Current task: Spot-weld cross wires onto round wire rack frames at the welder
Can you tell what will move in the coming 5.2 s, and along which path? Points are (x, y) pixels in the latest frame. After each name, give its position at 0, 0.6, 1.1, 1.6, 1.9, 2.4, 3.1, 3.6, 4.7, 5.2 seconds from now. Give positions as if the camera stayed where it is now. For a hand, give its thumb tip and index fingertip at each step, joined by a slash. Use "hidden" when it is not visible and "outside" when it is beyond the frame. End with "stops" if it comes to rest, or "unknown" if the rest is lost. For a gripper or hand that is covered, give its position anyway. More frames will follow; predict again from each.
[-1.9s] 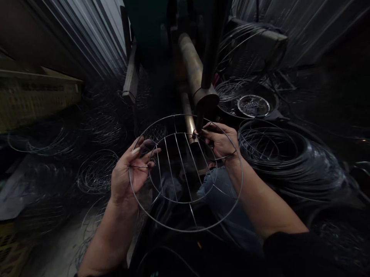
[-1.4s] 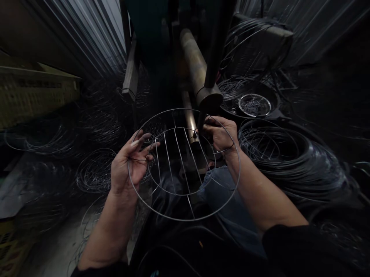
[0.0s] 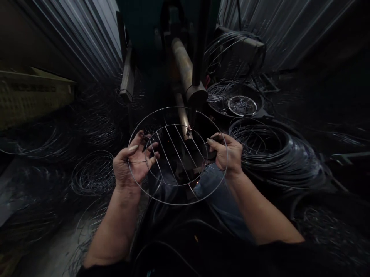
round wire rack: (178, 155) (168, 144) (169, 145) (170, 146) (165, 139) (167, 142) (167, 142) (177, 152) (191, 162) (187, 168)
left hand: (135, 147)/(143, 132) (129, 146)/(132, 133) (129, 143)/(140, 138) (140, 160)/(141, 148) (136, 150)/(138, 142) (140, 156)/(137, 149) (153, 159)/(156, 154) (163, 148)/(176, 147) (189, 158)/(200, 151) (186, 163)/(195, 151)
right hand: (207, 138)/(211, 136) (192, 121)/(196, 124) (204, 147)/(206, 140) (199, 131)/(202, 132) (193, 123)/(197, 126) (190, 123)/(195, 126) (202, 148)/(204, 139) (209, 135)/(212, 135) (214, 135)/(218, 136) (209, 133)/(211, 135)

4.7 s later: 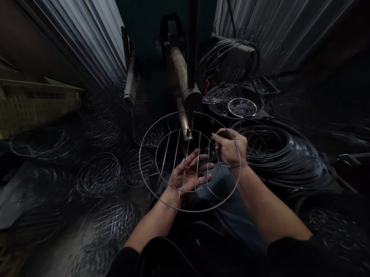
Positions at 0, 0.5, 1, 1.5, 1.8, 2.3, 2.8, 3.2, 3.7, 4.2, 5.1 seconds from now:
round wire rack: (190, 162) (186, 167) (174, 156) (174, 154) (174, 153) (178, 161) (171, 151) (171, 149) (170, 154) (172, 151) (173, 152)
left hand: (187, 157)/(199, 151) (184, 161)/(193, 151) (176, 153)/(182, 142) (175, 151)/(181, 139) (175, 151)/(182, 138) (184, 157)/(183, 140) (178, 146)/(175, 133) (178, 146)/(175, 132) (181, 147)/(170, 134) (180, 142)/(169, 134) (180, 146)/(169, 137)
right hand: (211, 135)/(215, 136) (206, 134)/(208, 136) (191, 123)/(193, 128) (189, 121)/(191, 125) (194, 126)/(196, 127) (202, 133)/(205, 134) (190, 121)/(194, 126) (201, 140)/(203, 135) (196, 127)/(198, 127) (188, 121)/(191, 123) (202, 139)/(205, 136)

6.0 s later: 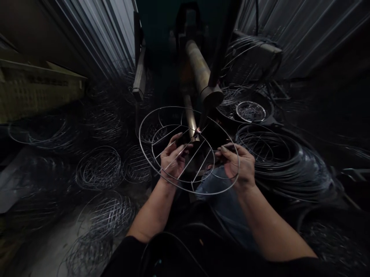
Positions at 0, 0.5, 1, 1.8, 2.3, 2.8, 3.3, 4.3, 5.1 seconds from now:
round wire rack: (188, 152) (185, 159) (182, 159) (187, 157) (194, 160) (186, 178) (128, 170) (139, 164) (139, 164)
round wire rack: (262, 147) (262, 147) (262, 147) (262, 147) (262, 147) hidden hidden (265, 148) (244, 168)
left hand: (185, 146)/(178, 137) (180, 149)/(199, 149) (188, 151)/(197, 151) (189, 152)/(197, 147) (190, 158)/(196, 152) (163, 176)/(171, 172) (107, 178)/(116, 172) (133, 191)/(133, 191) (213, 181)/(203, 163)
right hand: (219, 147)/(224, 147) (222, 147)/(227, 146) (220, 146)/(226, 147) (226, 177)/(230, 170) (224, 181)/(226, 177) (198, 196)/(202, 189) (124, 175)/(131, 171) (241, 162)/(244, 151) (260, 195)/(248, 193)

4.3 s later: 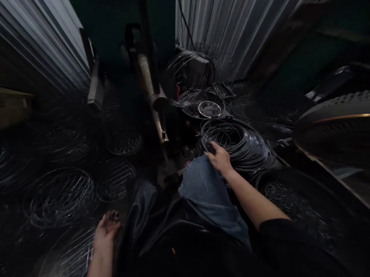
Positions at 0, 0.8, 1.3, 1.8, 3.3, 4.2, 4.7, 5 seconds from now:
round wire rack: (223, 138) (216, 155) (192, 173) (186, 167) (176, 187) (172, 193) (164, 174) (165, 174)
left hand: (111, 210)/(111, 210) (179, 173)/(173, 161) (169, 179)/(160, 167) (166, 175)/(160, 170) (132, 162)/(145, 165) (132, 177)/(141, 165) (109, 180)/(131, 164) (107, 175)/(124, 158)
right hand: (206, 153)/(207, 143) (216, 174)/(209, 175) (220, 152)/(221, 143) (210, 164)/(210, 156) (194, 155)/(192, 149) (203, 156)/(202, 150) (192, 149)/(191, 143) (197, 148)/(197, 142)

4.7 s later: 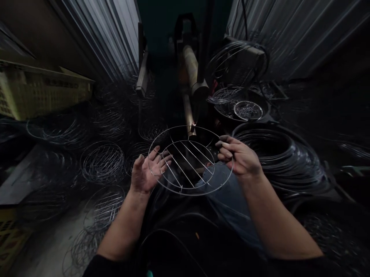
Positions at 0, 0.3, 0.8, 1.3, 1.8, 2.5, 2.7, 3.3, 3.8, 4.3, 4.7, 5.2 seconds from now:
round wire rack: (190, 162) (193, 161) (189, 145) (190, 148) (189, 151) (182, 146) (181, 144) (183, 145) (183, 143) (178, 140) (174, 134) (176, 137)
left hand: (144, 154)/(161, 146) (146, 147)/(157, 139) (142, 131)/(160, 131) (153, 138)/(163, 133) (152, 138)/(162, 133) (146, 132)/(158, 128) (146, 130)/(157, 127) (144, 128)/(158, 127) (147, 133)/(158, 129) (147, 143)/(153, 131) (145, 138)/(150, 129) (142, 142)/(155, 139)
right hand: (222, 145)/(222, 139) (230, 144)/(231, 138) (226, 145)/(230, 133) (231, 158)/(234, 142) (210, 121)/(212, 121) (196, 116)/(201, 117) (196, 113)/(201, 115) (201, 122)/(203, 119) (212, 139)/(215, 136) (205, 127)/(206, 127) (200, 119)/(200, 121) (207, 138)/(209, 130)

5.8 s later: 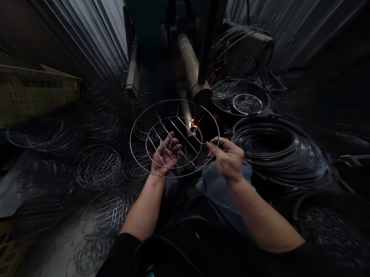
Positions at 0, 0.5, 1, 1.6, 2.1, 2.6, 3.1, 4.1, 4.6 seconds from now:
round wire rack: (175, 140) (173, 143) (172, 138) (172, 140) (181, 149) (185, 151) (188, 153) (174, 145) (175, 145)
left hand: (163, 140)/(171, 134) (172, 150)/(171, 140) (173, 144)/(170, 136) (176, 145)/(172, 137) (177, 147)/(183, 145) (169, 141)/(188, 144) (177, 145)/(198, 145) (175, 139)/(182, 132) (176, 142)/(181, 132)
right hand: (207, 143)/(210, 142) (202, 127)/(205, 128) (199, 120)/(202, 123) (198, 120)/(200, 123) (221, 142)/(223, 133) (222, 167)/(223, 158) (223, 144)/(225, 143) (202, 118)/(201, 119) (201, 118)/(200, 118)

